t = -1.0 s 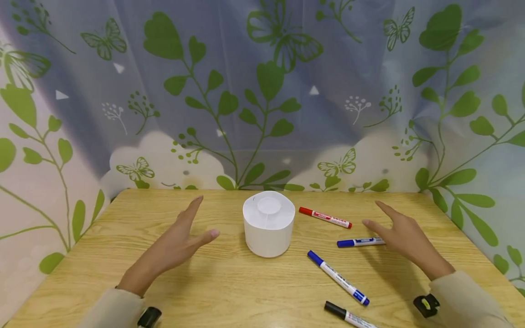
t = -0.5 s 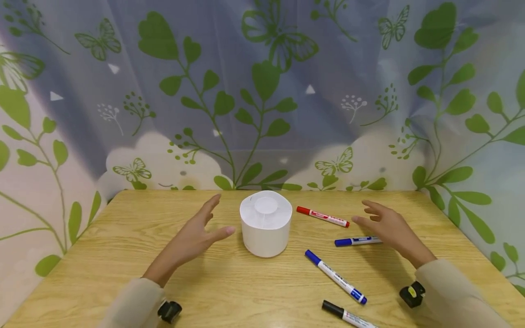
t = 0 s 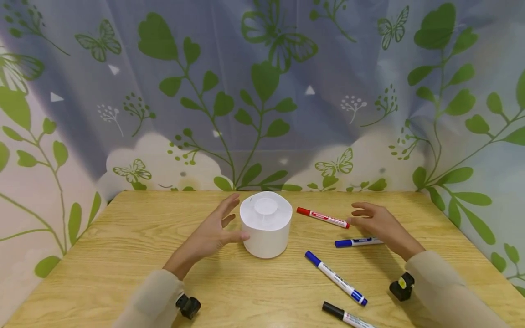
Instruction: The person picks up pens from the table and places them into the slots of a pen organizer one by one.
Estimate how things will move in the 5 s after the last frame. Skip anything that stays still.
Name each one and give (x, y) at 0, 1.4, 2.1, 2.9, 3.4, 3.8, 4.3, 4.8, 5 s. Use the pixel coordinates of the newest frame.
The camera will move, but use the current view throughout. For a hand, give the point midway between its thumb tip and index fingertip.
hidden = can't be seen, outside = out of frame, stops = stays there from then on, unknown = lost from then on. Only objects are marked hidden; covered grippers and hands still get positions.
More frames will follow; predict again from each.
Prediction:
red marker: (323, 218) (321, 218) (322, 218) (326, 210) (329, 207) (329, 202) (330, 195) (325, 190) (318, 193)
left hand: (245, 210) (257, 207) stops
right hand: (344, 208) (330, 218) (331, 222) (332, 209) (334, 199) (336, 193) (336, 181) (335, 176) (331, 176)

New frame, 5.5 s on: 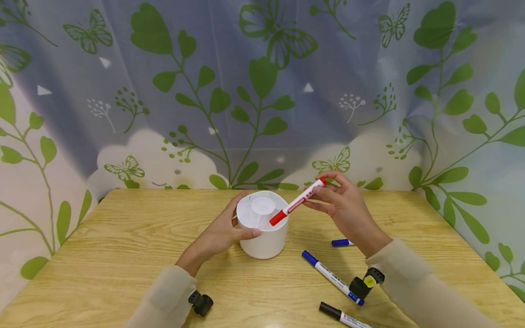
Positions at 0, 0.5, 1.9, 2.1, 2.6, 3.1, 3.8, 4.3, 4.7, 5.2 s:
red marker: (298, 201) (289, 209) (281, 219) (281, 219) (261, 227) stops
blue marker: (345, 242) (345, 242) (345, 242) (345, 242) (345, 242) (345, 242) (345, 242) (345, 242) (345, 242) (359, 245)
right hand: (312, 182) (299, 190) (285, 206) (285, 205) (306, 199) (335, 207) (363, 217) (366, 220) (368, 225) (367, 234)

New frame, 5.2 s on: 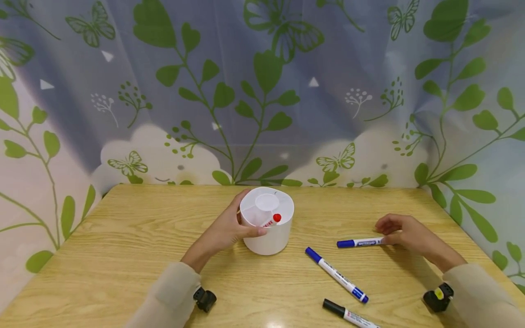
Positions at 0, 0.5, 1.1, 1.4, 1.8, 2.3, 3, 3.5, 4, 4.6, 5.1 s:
blue marker: (365, 242) (364, 241) (363, 237) (365, 230) (369, 223) (371, 221) (365, 209) (346, 204) (325, 195) (302, 203) (293, 209)
right hand: (372, 231) (370, 236) (370, 235) (369, 226) (370, 213) (373, 206) (371, 189) (357, 184) (342, 177) (317, 186) (304, 191)

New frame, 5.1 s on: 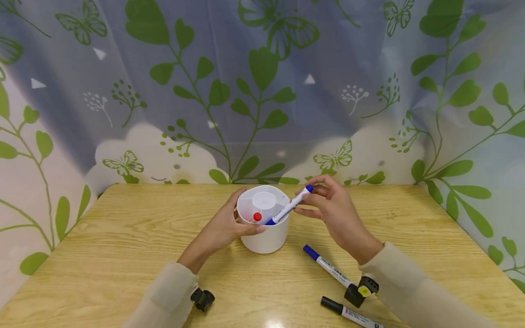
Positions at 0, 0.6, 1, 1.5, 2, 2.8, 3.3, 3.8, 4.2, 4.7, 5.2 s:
blue marker: (290, 207) (286, 209) (285, 209) (284, 210) (283, 210) (279, 216) stops
right hand: (301, 189) (295, 193) (291, 194) (289, 197) (289, 199) (314, 203) (332, 230) (339, 251) (339, 261) (340, 269) (343, 272)

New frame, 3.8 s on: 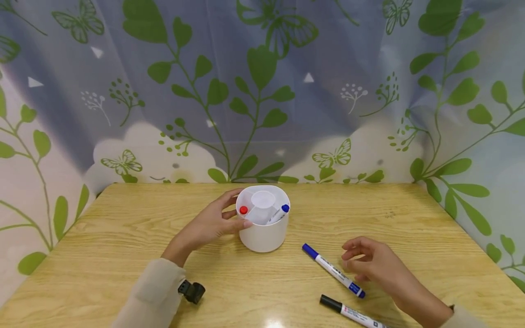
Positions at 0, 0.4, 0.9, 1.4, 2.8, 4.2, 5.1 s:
blue marker: (333, 271) (333, 271) (333, 270) (330, 271) (328, 248) (331, 217) (313, 197)
right hand: (338, 250) (338, 260) (339, 267) (342, 271) (340, 230) (342, 192) (329, 176)

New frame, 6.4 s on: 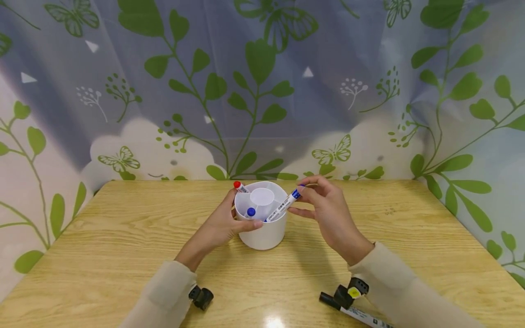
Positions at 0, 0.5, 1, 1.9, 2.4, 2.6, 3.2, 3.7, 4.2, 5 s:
black marker: (355, 313) (355, 313) (355, 313) (355, 313) (355, 313) (355, 313) (355, 313) (355, 313) (356, 313) (359, 302)
right hand: (296, 186) (292, 188) (286, 194) (296, 194) (318, 203) (327, 210) (360, 249) (371, 292) (373, 307) (369, 297)

